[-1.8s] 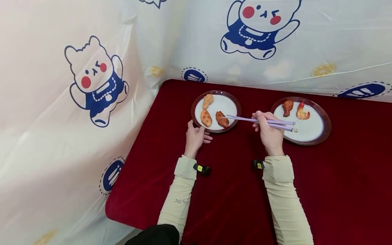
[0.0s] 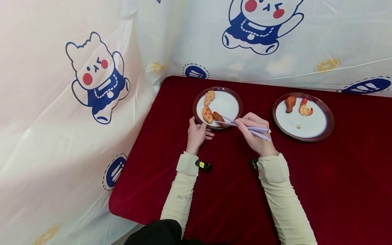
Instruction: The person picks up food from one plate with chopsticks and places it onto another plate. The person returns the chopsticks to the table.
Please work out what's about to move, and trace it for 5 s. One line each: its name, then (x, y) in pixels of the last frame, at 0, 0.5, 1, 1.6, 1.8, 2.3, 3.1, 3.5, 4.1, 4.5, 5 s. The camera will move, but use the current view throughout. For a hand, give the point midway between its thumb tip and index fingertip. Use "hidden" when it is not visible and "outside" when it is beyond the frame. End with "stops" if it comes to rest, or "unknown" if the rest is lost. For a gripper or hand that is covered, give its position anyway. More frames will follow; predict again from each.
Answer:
purple chopsticks: (244, 127) (246, 125) (253, 122) (257, 121) (257, 121) (259, 121) (268, 119) (290, 116) (338, 124) (363, 133) (373, 137)
dark brown chicken wing: (219, 118) (219, 117) (222, 116) (225, 114) (225, 114) (227, 113) (234, 108) (251, 100) (294, 98) (318, 103) (331, 108)
right hand: (231, 123) (234, 118) (246, 113) (252, 113) (252, 113) (254, 112) (264, 110) (289, 107) (342, 114) (371, 125) (384, 132)

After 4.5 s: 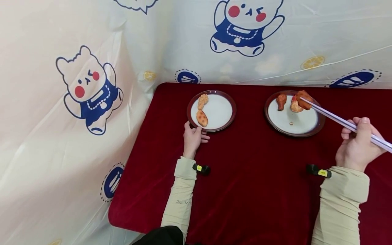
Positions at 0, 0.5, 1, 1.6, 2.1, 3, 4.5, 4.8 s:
purple chopsticks: (349, 126) (359, 129) (363, 133) (359, 137) (358, 137) (362, 138) (357, 135) (355, 135)
dark brown chicken wing: (304, 99) (317, 104) (320, 109) (313, 117) stops
right hand: (356, 117) (369, 124) (374, 127) (365, 129) (361, 129) (367, 129) (353, 123) (353, 123)

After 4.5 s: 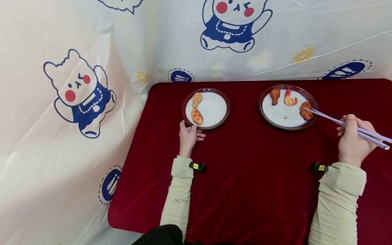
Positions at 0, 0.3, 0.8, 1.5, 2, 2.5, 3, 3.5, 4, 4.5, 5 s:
purple chopsticks: (348, 127) (347, 126) (328, 122) (252, 117) (224, 109) (221, 108) (216, 107) (213, 107) (219, 108) (238, 113) (245, 118)
pale breaded drumstick: (197, 99) (197, 99) (197, 99) (197, 99) (197, 99) (197, 99) (197, 99) (196, 99) (200, 100) (215, 105) (220, 107)
right hand: (344, 114) (344, 114) (320, 110) (243, 109) (215, 100) (213, 99) (209, 100) (205, 101) (212, 101) (231, 105) (237, 110)

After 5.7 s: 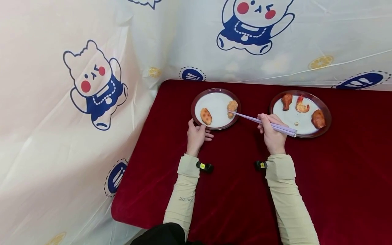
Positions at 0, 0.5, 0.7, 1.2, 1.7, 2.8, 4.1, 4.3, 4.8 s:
purple chopsticks: (262, 122) (262, 121) (263, 121) (263, 123) (265, 122) (288, 120) (353, 133) (354, 134) (354, 137)
pale breaded drumstick: (232, 108) (231, 106) (232, 106) (232, 108) (232, 107) (250, 100) (306, 102) (307, 103) (309, 107)
right hand: (255, 114) (257, 113) (257, 113) (257, 115) (259, 115) (284, 112) (352, 121) stops

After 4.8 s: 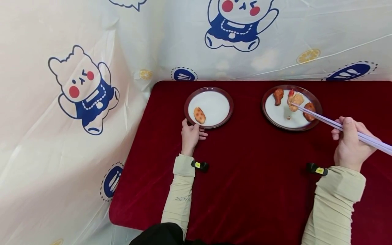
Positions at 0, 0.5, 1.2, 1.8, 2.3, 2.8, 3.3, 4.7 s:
purple chopsticks: (343, 128) (342, 131) (345, 133) (341, 129) (334, 128) (349, 132) (348, 130) (336, 127)
pale breaded drumstick: (296, 101) (293, 106) (294, 113) stops
right hand: (340, 116) (336, 118) (338, 121) (344, 118) (335, 116) (341, 118) (341, 116) (330, 115)

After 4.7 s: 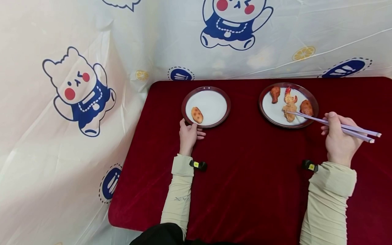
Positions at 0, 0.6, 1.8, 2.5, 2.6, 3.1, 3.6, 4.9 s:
purple chopsticks: (332, 124) (338, 125) (245, 117) (237, 116) (237, 116) (236, 114) (227, 112) (212, 116)
right hand: (326, 112) (331, 111) (239, 108) (230, 110) (230, 110) (230, 107) (223, 105) (202, 114)

